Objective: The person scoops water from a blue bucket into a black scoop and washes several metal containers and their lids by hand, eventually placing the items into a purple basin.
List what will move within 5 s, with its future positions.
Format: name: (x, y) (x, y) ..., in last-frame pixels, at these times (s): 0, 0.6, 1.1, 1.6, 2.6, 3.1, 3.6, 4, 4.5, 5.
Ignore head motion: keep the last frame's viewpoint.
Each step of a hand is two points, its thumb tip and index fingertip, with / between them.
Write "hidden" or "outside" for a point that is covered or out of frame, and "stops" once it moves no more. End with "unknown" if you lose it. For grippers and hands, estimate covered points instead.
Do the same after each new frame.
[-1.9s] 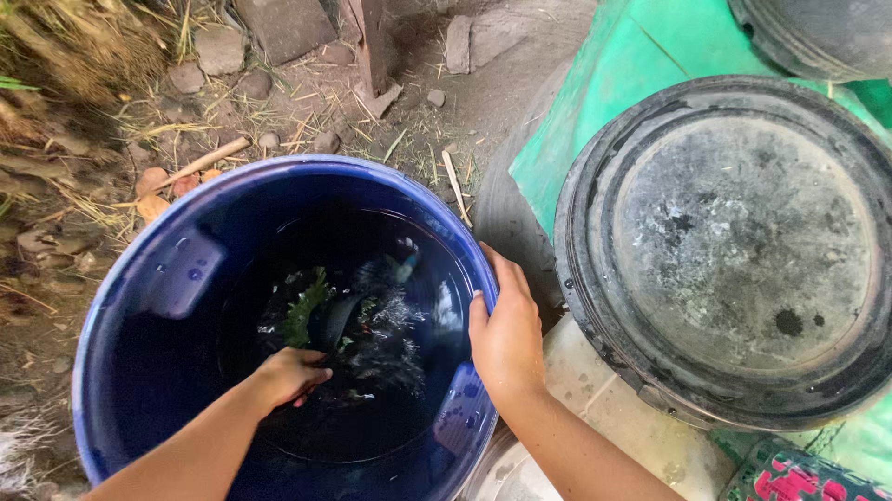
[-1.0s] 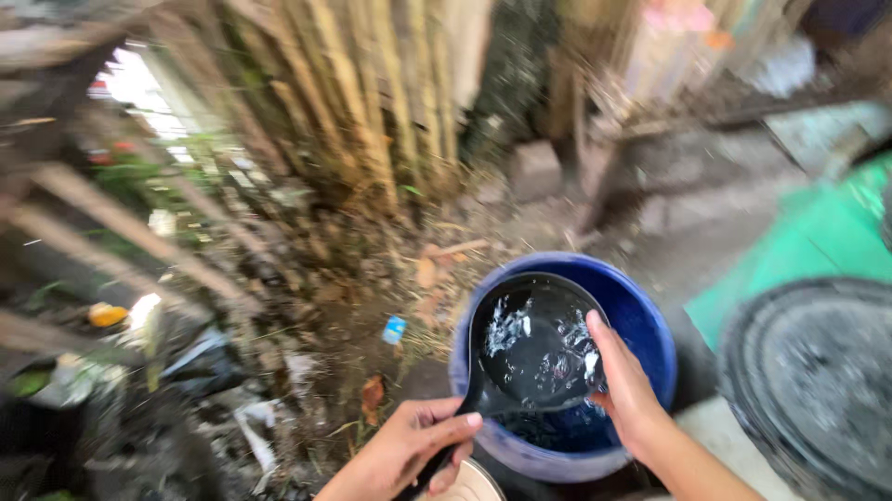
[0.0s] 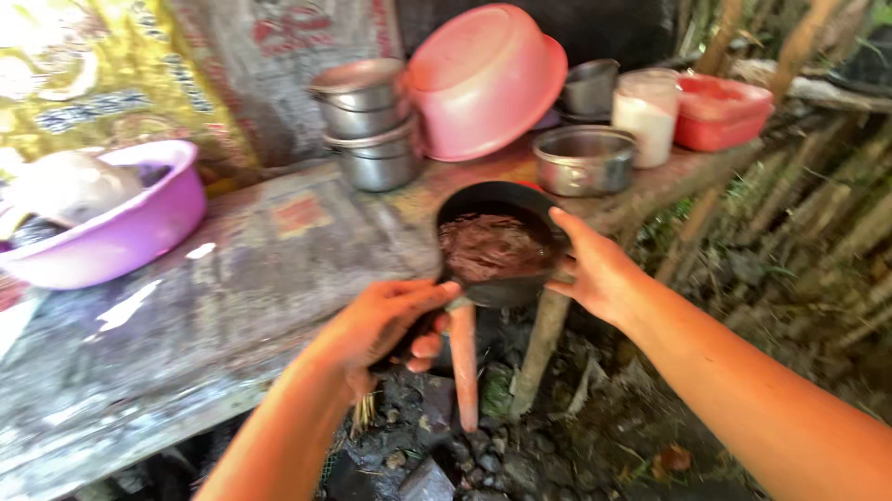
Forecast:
black water scoop: (498, 245) (321, 253) (312, 260) (297, 258) (235, 267) stops
left hand: (451, 284)/(442, 316) (305, 270)/(311, 287) (296, 293)/(302, 307) (270, 290)/(274, 308) (233, 238)/(250, 248) (193, 182)/(191, 210) (219, 187)/(249, 194) (218, 163)/(244, 185) (311, 260)/(320, 267) (174, 165)/(204, 180)
right hand: (559, 214)/(552, 221) (471, 219)/(464, 222) (490, 201)/(480, 204) (444, 204)/(434, 210) (182, 238)/(185, 247) (204, 176)/(192, 199) (161, 178)/(161, 193) (216, 180)/(215, 197) (333, 170)/(300, 189) (172, 169)/(161, 200)

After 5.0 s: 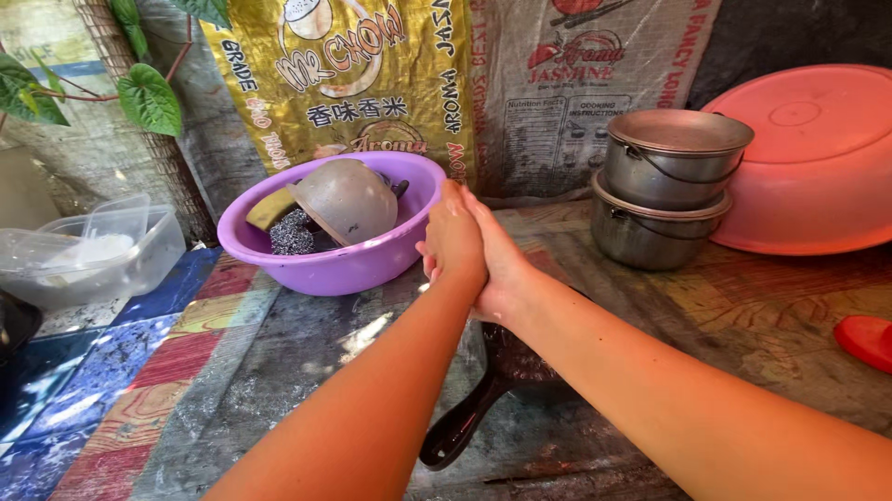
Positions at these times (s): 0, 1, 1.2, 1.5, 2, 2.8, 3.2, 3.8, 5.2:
left hand: (453, 183)/(468, 202) (508, 182)/(535, 196) (513, 186)/(541, 198) (486, 187)/(520, 195) (535, 186)/(564, 196) (556, 205)/(562, 208) (517, 201)/(527, 205) (571, 227)/(561, 219) (605, 222)/(627, 225)
right hand: (472, 195)/(440, 225) (517, 231)/(511, 238) (525, 231)/(520, 242) (524, 239)/(510, 243) (561, 207)/(538, 219) (561, 201)/(543, 221) (516, 224)/(525, 219) (580, 200)/(526, 221) (637, 195)/(612, 210)

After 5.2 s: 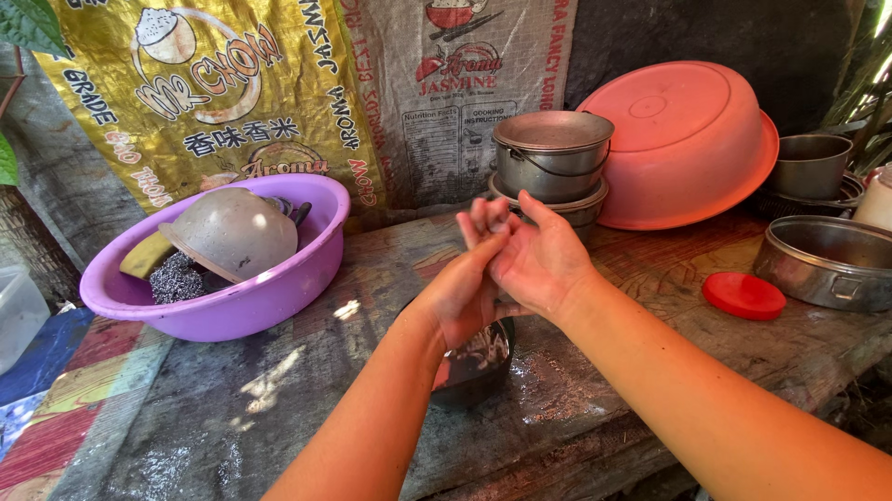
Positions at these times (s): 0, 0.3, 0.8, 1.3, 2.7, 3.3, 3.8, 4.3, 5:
left hand: (498, 224)/(521, 224) (460, 275)/(466, 282) (479, 223)/(489, 247) (502, 210)/(492, 188) (506, 257)/(505, 199) (492, 250)/(494, 190) (504, 254)/(484, 186) (486, 287)/(493, 305) (445, 239)/(441, 217)
right hand: (525, 195)/(504, 212) (546, 191)/(563, 223) (503, 228)/(483, 246) (517, 225)/(451, 224) (485, 204)/(485, 230) (465, 220)/(463, 229) (538, 236)/(507, 240) (549, 252)/(520, 257) (471, 219)/(463, 231)

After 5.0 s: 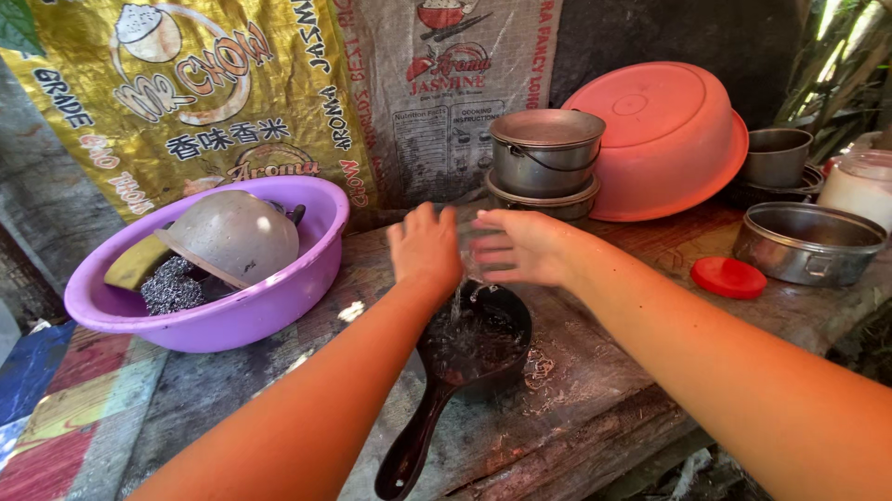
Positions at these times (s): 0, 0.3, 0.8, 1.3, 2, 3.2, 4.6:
red jar lid: (728, 277) (728, 277) (728, 277) (728, 277) (843, 170) (848, 182) (841, 180)
left hand: (456, 238)/(448, 216) (484, 268)/(469, 232) (633, 249)/(609, 221) (726, 303)/(688, 249) (856, 198)/(808, 159) outside/(869, 176) (869, 191)/(832, 181)
right hand: (482, 217)/(471, 229) (524, 266)/(542, 216) (733, 238)/(722, 235) (878, 228)/outside (820, 210)/(872, 173) (810, 218)/(872, 185) (810, 222)/(862, 189)

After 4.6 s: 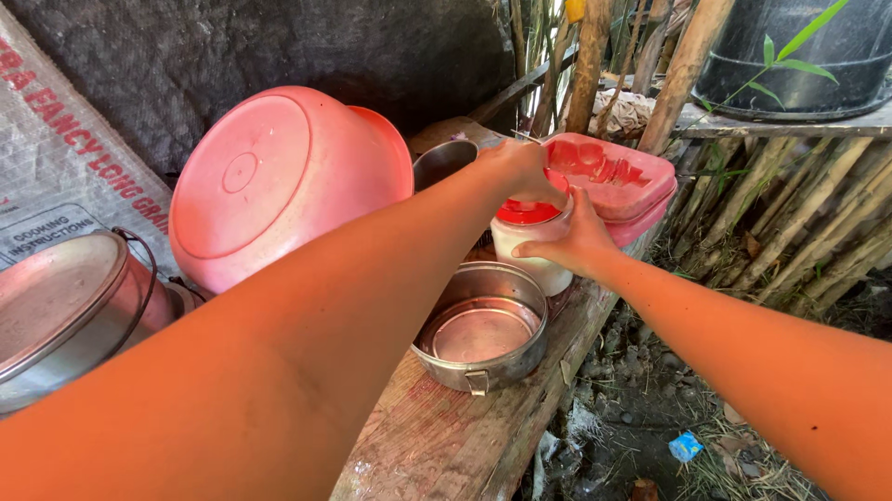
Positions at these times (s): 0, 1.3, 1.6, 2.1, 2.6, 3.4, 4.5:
red jar lid: (531, 199) (544, 172) (544, 172) (544, 172) (544, 172) hidden hidden
shallow steel container with side latches: (479, 326) (436, 366) (279, 472) outside outside outside outside
left hand: (558, 208)/(532, 191) (254, 334)/(259, 360) outside outside/(141, 497) outside outside outside
right hand: (521, 254)/(569, 187) (494, 306)/(480, 290) (354, 378)/(338, 367) outside/(175, 493) outside outside outside/(232, 483)

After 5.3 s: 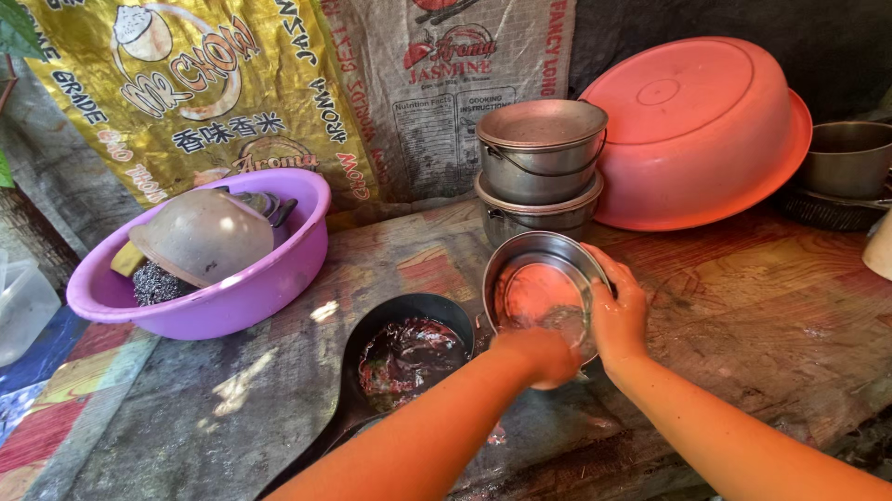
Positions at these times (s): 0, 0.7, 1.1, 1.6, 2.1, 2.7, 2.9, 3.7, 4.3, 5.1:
black water scoop: (410, 358) (410, 358) (410, 358) (410, 358) (410, 358) (410, 358) (410, 358) (410, 358) (410, 358) (454, 252)
shallow steel container with side latches: (545, 298) (526, 321) (534, 304) (547, 291) (524, 308) (529, 317) (543, 341) (535, 337) (528, 290) (521, 332)
left hand: (563, 362)/(554, 360) (466, 318)/(477, 338) (425, 311)/(428, 325) (455, 282)/(472, 284) (437, 319)/(431, 332) (466, 284)/(474, 299) (405, 360)/(399, 354) (449, 328)/(463, 337) (374, 359)/(334, 388) (442, 308)/(417, 328)
right hand: (595, 282)/(585, 250) (494, 343)/(507, 343) (482, 300)/(515, 301) (555, 235)/(558, 256) (547, 357)/(525, 335) (496, 371)/(505, 347) (512, 354)/(557, 381) (507, 395)/(503, 381) (547, 221)/(541, 249) (485, 334)/(487, 276)

